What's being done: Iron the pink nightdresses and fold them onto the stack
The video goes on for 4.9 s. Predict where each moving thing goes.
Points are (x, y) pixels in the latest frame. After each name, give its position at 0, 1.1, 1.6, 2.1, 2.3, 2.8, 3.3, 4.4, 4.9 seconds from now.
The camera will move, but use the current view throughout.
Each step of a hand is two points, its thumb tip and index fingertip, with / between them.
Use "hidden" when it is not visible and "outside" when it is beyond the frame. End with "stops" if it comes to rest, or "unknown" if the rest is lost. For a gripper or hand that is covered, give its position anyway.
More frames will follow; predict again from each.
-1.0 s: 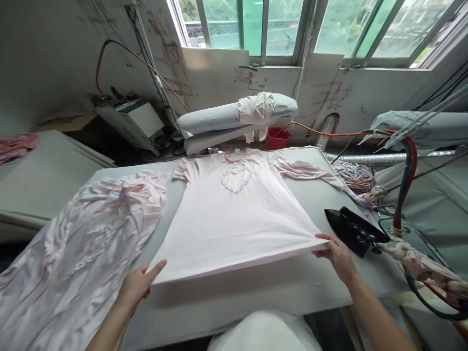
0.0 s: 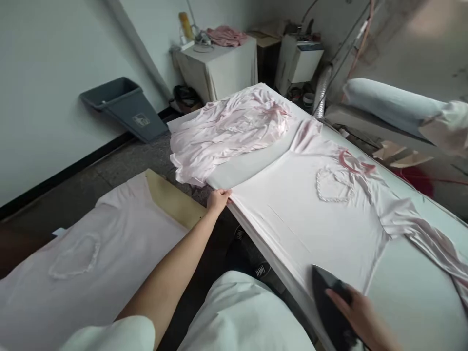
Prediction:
black steam iron: (333, 304) (435, 337) stops
pink nightdress with lace heart: (322, 210) (303, 207) (277, 243) (289, 210) (294, 201) (299, 222) (297, 223) (300, 226) (321, 234)
left hand: (231, 191)/(231, 195) (256, 167)/(254, 172) (227, 190)/(230, 190) (275, 161)/(270, 158) (288, 158)/(284, 157) (342, 199)/(337, 202) (329, 214)/(328, 212) (343, 203)/(339, 204) (344, 204)/(339, 204)
right hand: (330, 292)/(334, 294) (351, 264)/(350, 269) (312, 306)/(307, 300) (303, 167)/(300, 167) (317, 172)/(313, 175) (352, 250)/(361, 256) (349, 295)/(349, 299) (367, 255)/(375, 257) (440, 298)/(459, 300)

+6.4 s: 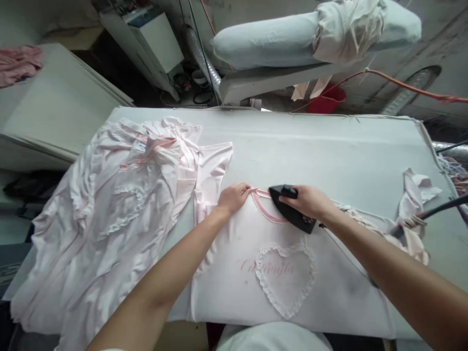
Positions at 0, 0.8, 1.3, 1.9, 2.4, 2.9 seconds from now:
black steam iron: (292, 208) (338, 225) hidden hidden (360, 219) (348, 225)
pink nightdress with lace heart: (285, 275) (292, 277) (279, 270) (272, 257) (286, 274) (286, 274)
left hand: (252, 190)/(251, 193) (263, 216)/(263, 216) (277, 230)/(275, 234) (232, 230)/(213, 213) (219, 229)/(215, 214) (255, 191)/(256, 178)
right hand: (284, 199)/(292, 202) (324, 205)/(341, 219) unknown

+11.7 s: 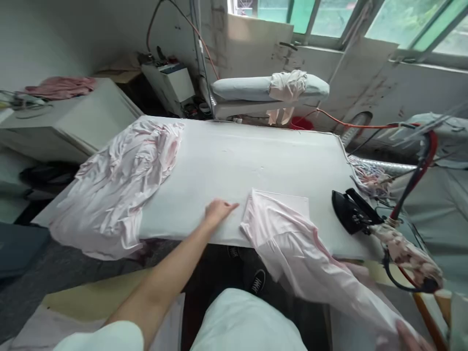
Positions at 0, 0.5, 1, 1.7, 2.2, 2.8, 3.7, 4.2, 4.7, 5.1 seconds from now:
black steam iron: (354, 211) (354, 211) (354, 211) (354, 211) (289, 218) (211, 227) (342, 203) stops
pink nightdress with lace heart: hidden (287, 226) (268, 199) (253, 177) (254, 191) (251, 187) (247, 187) (241, 202) (234, 219) (235, 201)
left hand: (239, 205)/(232, 211) (155, 150)/(158, 150) unknown

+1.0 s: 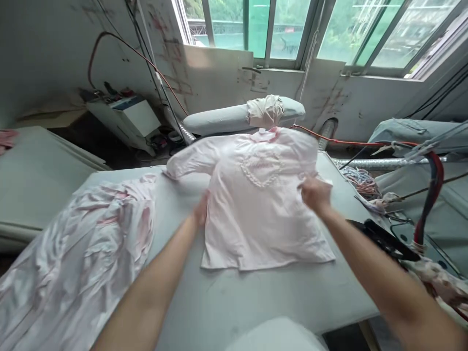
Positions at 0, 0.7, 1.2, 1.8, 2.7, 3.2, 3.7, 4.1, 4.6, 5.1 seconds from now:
black steam iron: (380, 240) (380, 240) (325, 278) (238, 338) (368, 230) stops
pink nightdress with lace heart: (302, 269) (265, 227) (269, 240) (270, 246) (263, 243) (262, 269) (261, 300) (259, 281) (277, 281) (267, 283)

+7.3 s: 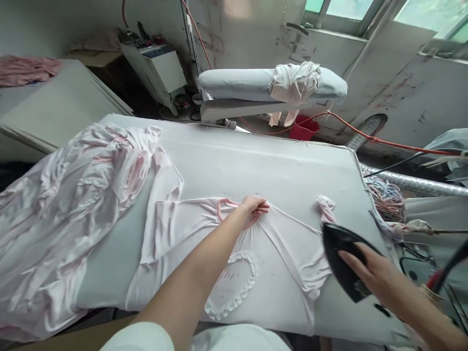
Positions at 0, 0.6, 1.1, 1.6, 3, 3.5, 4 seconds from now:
black steam iron: hidden (277, 224) (254, 222) (239, 216) (305, 228) (305, 228) (261, 221)
pink nightdress with lace heart: (245, 278) (229, 281) (229, 280) (231, 280) (228, 267) (226, 275) (226, 275)
left hand: (266, 201)/(267, 204) (220, 203)/(222, 199) (219, 196)/(216, 200) (173, 207)/(167, 211) (175, 214)/(159, 205) (199, 225)/(204, 216) (189, 218)/(189, 222)

